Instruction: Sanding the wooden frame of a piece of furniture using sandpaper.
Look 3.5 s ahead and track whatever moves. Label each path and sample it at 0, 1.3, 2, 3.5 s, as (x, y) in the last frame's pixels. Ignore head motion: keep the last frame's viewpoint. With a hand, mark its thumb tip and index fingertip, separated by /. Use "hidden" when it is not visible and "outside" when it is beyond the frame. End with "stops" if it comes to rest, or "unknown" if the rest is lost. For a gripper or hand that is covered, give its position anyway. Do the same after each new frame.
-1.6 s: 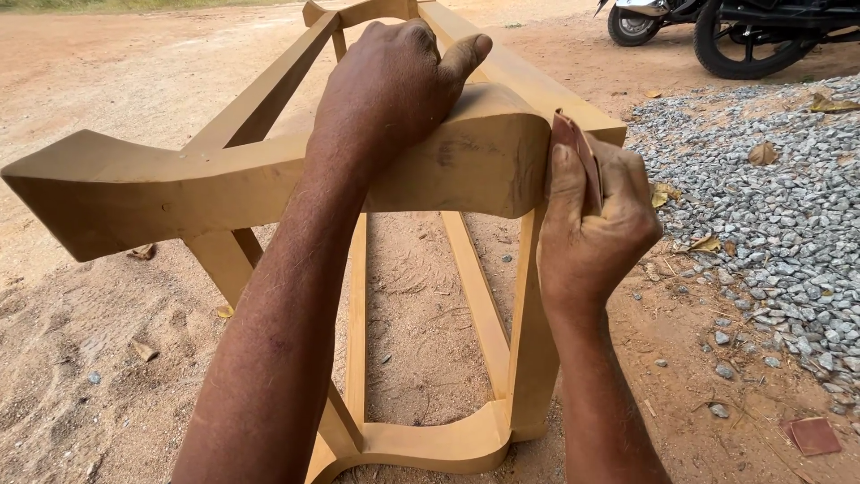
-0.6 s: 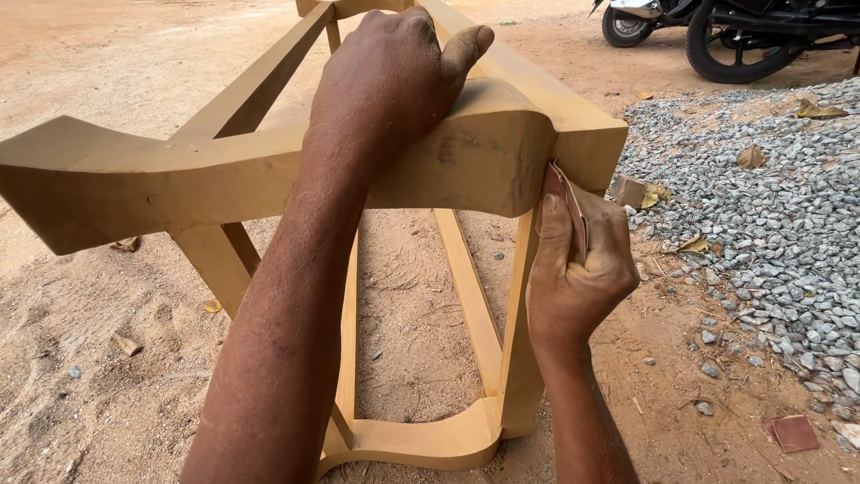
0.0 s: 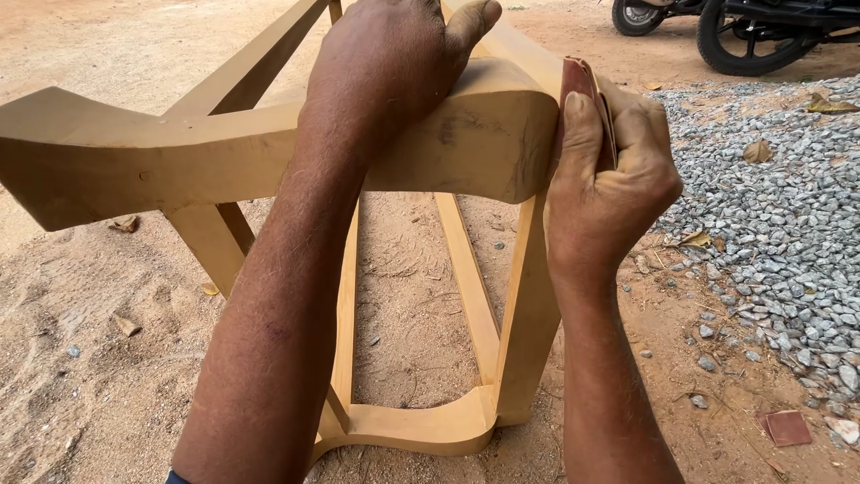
folded reddish-brown sandpaper: (586, 106) (567, 180) (581, 144) (578, 109)
left hand: (493, 12)/(439, 21) (478, 9)/(424, 40) (482, 4)/(418, 38) outside/(420, 31)
right hand: (575, 121)/(575, 119) (559, 162)/(561, 155) (569, 143)/(571, 138) (570, 125)/(572, 120)

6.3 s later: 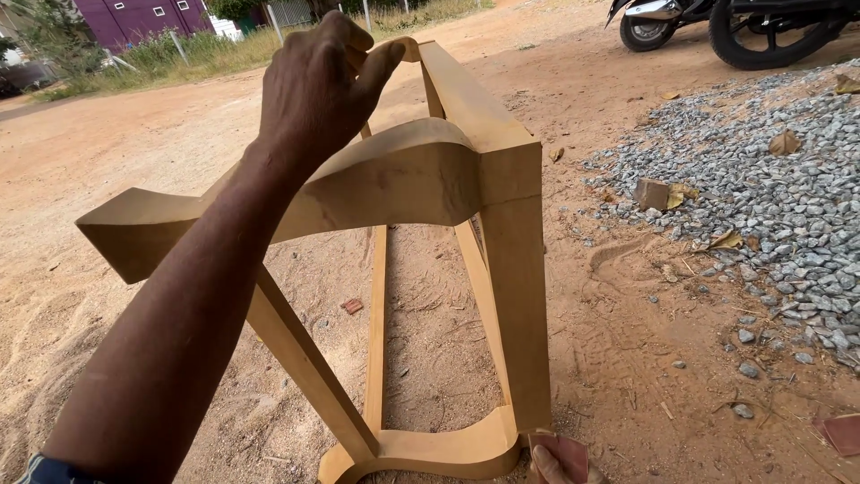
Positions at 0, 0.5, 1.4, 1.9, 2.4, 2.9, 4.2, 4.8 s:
folded reddish-brown sandpaper: hidden (506, 203) (499, 184) (501, 222) (497, 186) (494, 181) (481, 229) (483, 162)
left hand: (401, 58)/(370, 65) (417, 115)/(433, 102) (423, 114)/(424, 104) (427, 105)/(409, 114) (412, 118)/(421, 105) (425, 105)/(400, 117) (417, 97)/(380, 126) (415, 100)/(376, 128)

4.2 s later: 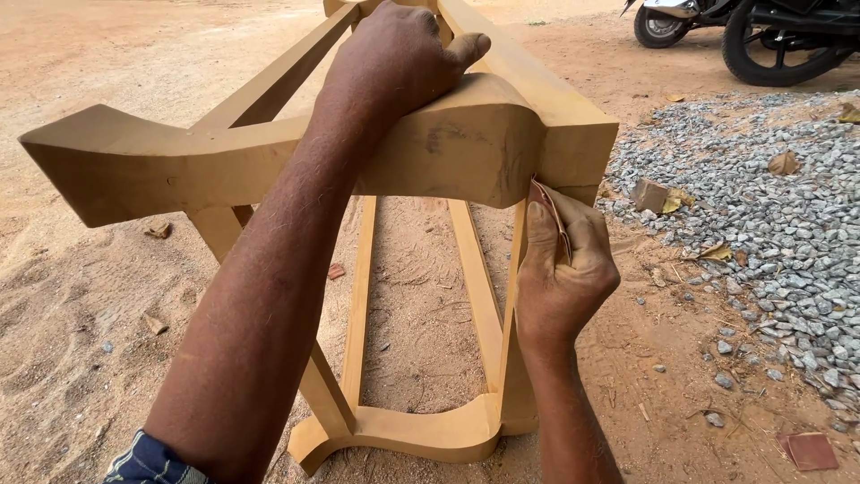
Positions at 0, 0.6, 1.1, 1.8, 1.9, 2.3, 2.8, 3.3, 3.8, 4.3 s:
folded reddish-brown sandpaper: (550, 215) (568, 134) (564, 195) (585, 142) (571, 205) (574, 213) (584, 199) (601, 140) (601, 154) (588, 211)
left hand: (484, 42)/(428, 73) (482, 45)/(425, 75) (488, 34)/(434, 46) (493, 32)/(437, 50) (495, 29)/(441, 40) (502, 35)/(443, 72) (508, 36)/(448, 72) (512, 37)/(446, 80) (511, 30)/(450, 57) (511, 34)/(445, 75)
right hand: (541, 190)/(546, 177) (550, 144)/(556, 135) (552, 176)/(559, 169) (565, 147)/(572, 136) (560, 185)/(567, 170) (563, 195)/(570, 181) (573, 181)/(582, 163) (583, 145)/(592, 128) (583, 150)/(591, 138) (575, 195)/(581, 176)

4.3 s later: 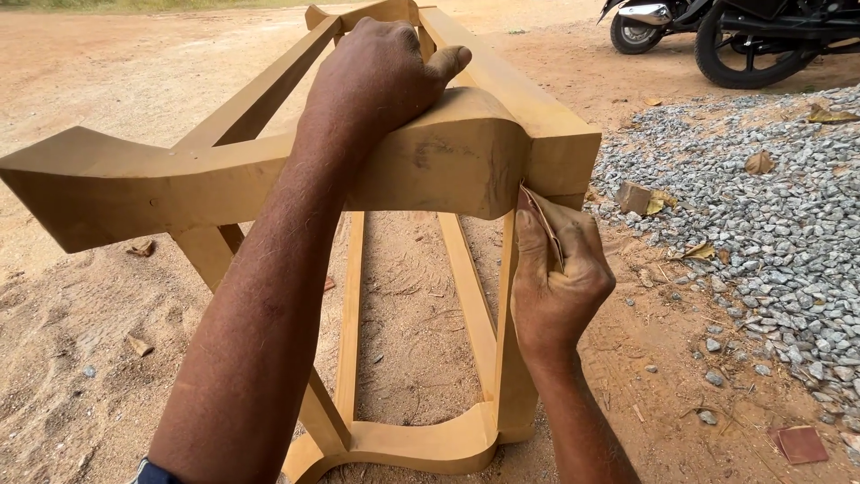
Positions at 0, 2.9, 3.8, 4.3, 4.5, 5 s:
folded reddish-brown sandpaper: (540, 221) hidden (599, 283) (566, 173) (548, 189) (549, 203)
left hand: (465, 55)/(408, 94) (490, 300)/(502, 246) (541, 77)/(467, 108) (533, 70)/(463, 109) (527, 69)/(460, 112) (523, 67)/(459, 110)

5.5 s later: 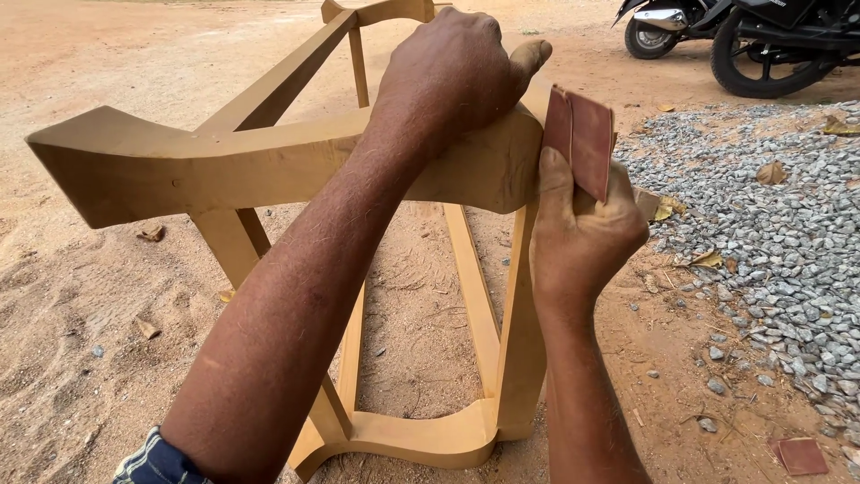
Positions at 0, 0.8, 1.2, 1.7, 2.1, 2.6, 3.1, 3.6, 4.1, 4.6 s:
folded reddish-brown sandpaper: (579, 138) (591, 96) (591, 107) (573, 172) (561, 190) (555, 173) (572, 117) (556, 165) (553, 183) (566, 132)
left hand: (543, 43)/(481, 84) (535, 34)/(488, 29) (535, 31)/(491, 27) (531, 31)/(491, 27) (531, 36)/(487, 26) (527, 37)/(480, 37) (520, 33)/(477, 31) (519, 29)/(478, 24) (518, 32)/(480, 28) (515, 33)/(477, 32)
right hand: (554, 155)/(564, 155) (556, 139)/(568, 143) (555, 142)/(565, 147) (546, 174)/(557, 170) (529, 188)/(542, 182) (524, 177)/(538, 170) (529, 153)/(542, 150) (525, 171)/(538, 167) (527, 184)/(550, 172) (529, 159)/(547, 150)

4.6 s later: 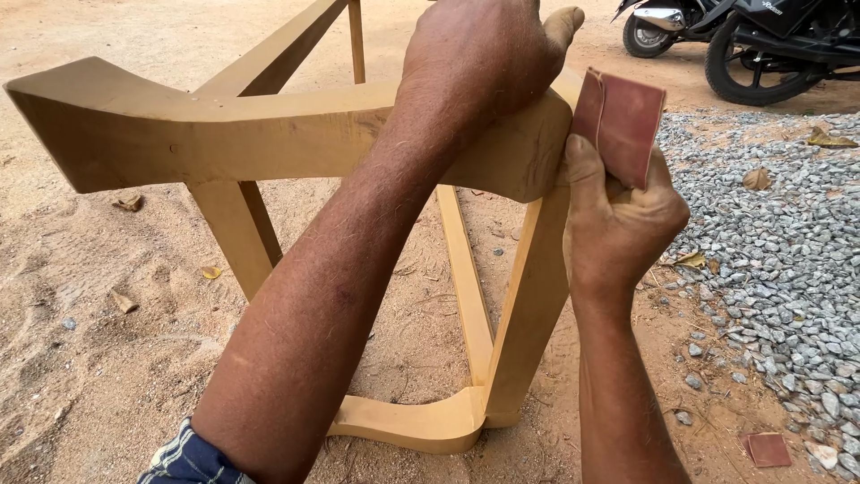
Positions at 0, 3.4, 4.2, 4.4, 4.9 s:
folded reddish-brown sandpaper: (618, 125) (601, 380) (628, 172) (620, 169) (605, 199)
left hand: (573, 16)/(528, 12) outside (516, 20)/(459, 58) (507, 28)/(467, 53) (507, 14)/(455, 53)
right hand: (576, 150)/(593, 142) (589, 363)/(583, 351) (590, 162)/(618, 148) (587, 153)/(611, 143) (583, 167)/(604, 163)

